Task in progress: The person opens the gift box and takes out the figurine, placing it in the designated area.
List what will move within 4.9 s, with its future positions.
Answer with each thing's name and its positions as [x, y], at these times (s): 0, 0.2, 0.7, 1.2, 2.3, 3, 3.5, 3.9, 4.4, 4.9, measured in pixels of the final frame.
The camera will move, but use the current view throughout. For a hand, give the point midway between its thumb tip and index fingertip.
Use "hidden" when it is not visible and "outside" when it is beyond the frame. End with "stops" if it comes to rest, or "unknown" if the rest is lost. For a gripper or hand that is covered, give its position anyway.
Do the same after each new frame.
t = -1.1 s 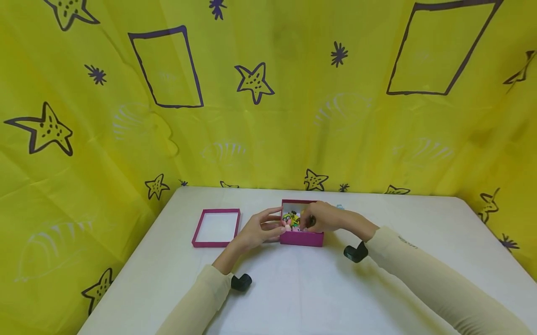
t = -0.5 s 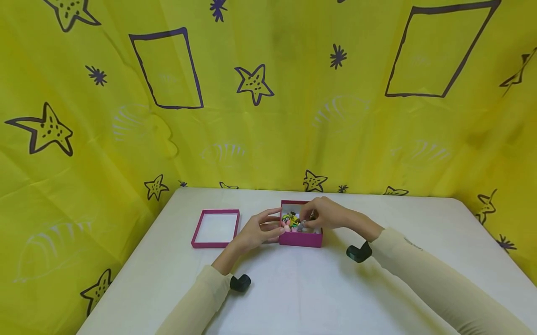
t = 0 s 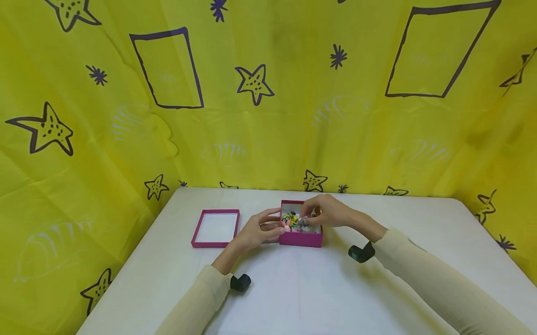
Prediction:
small grey figurine: [305, 221] [305, 218] [310, 213] [321, 208] [343, 207] [346, 209] stops
right hand: [307, 222] [309, 220] [316, 215] [328, 212] [350, 209] [356, 211] stops

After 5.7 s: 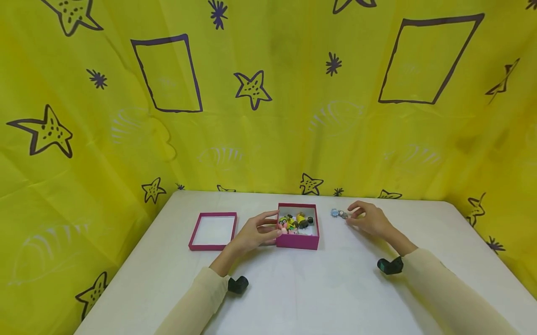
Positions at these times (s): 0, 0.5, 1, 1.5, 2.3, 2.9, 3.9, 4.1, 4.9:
right hand: [352, 217] [353, 218] [351, 215] [346, 209] [332, 205] [318, 209] [305, 218] [305, 219] [302, 224]

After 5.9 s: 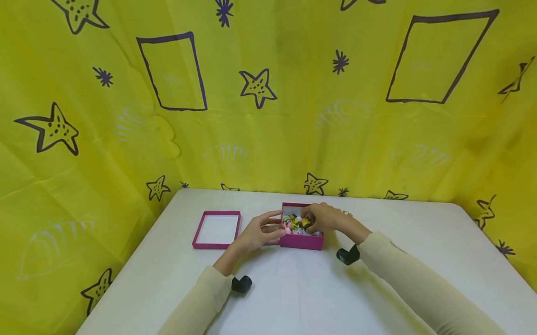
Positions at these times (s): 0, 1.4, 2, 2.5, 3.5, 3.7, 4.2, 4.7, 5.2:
larger yellow and black figurine: [306, 221] [308, 218] [308, 216] [311, 214] [330, 220] [335, 223] [341, 237] [343, 249] [340, 256]
right hand: [307, 227] [308, 221] [308, 220] [310, 218] [328, 224] [333, 228] [340, 241] [342, 253] [339, 260]

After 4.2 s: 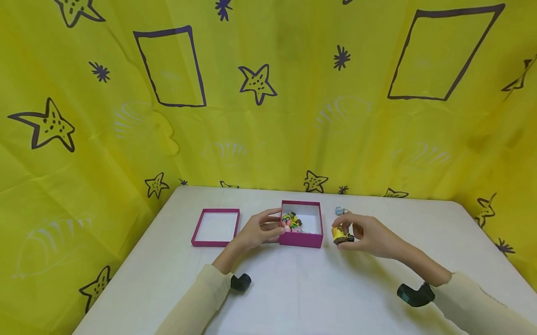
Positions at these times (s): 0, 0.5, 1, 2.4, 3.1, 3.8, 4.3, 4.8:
larger yellow and black figurine: [341, 235] [343, 247] [340, 254] stops
right hand: [340, 239] [342, 251] [339, 258] [338, 257] [343, 253] [344, 239] [339, 227] [327, 217]

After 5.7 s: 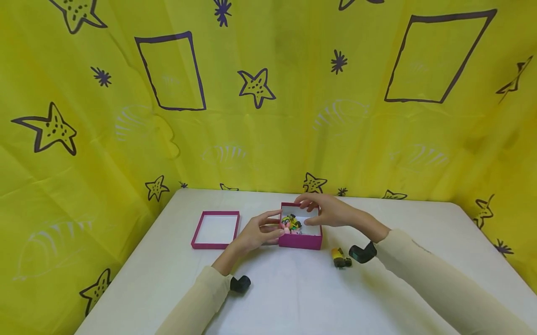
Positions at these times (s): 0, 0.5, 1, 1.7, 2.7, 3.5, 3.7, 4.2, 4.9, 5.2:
smaller yellow and black figurine: [294, 223] [294, 223] [294, 223] [295, 222] [295, 220] [296, 217] [295, 216] [295, 213] stops
right hand: [303, 215] [297, 217] [295, 223] [297, 224] [298, 225] [299, 221] [299, 220] [298, 218] stops

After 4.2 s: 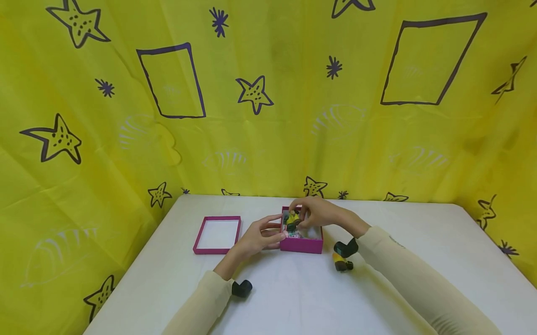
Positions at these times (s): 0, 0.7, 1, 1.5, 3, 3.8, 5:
smaller yellow and black figurine: [294, 217] [296, 215] [297, 214] [304, 215] [351, 235] [359, 252] [355, 259]
right hand: [298, 221] [299, 218] [300, 218] [306, 219] [355, 240] [363, 255] [358, 262]

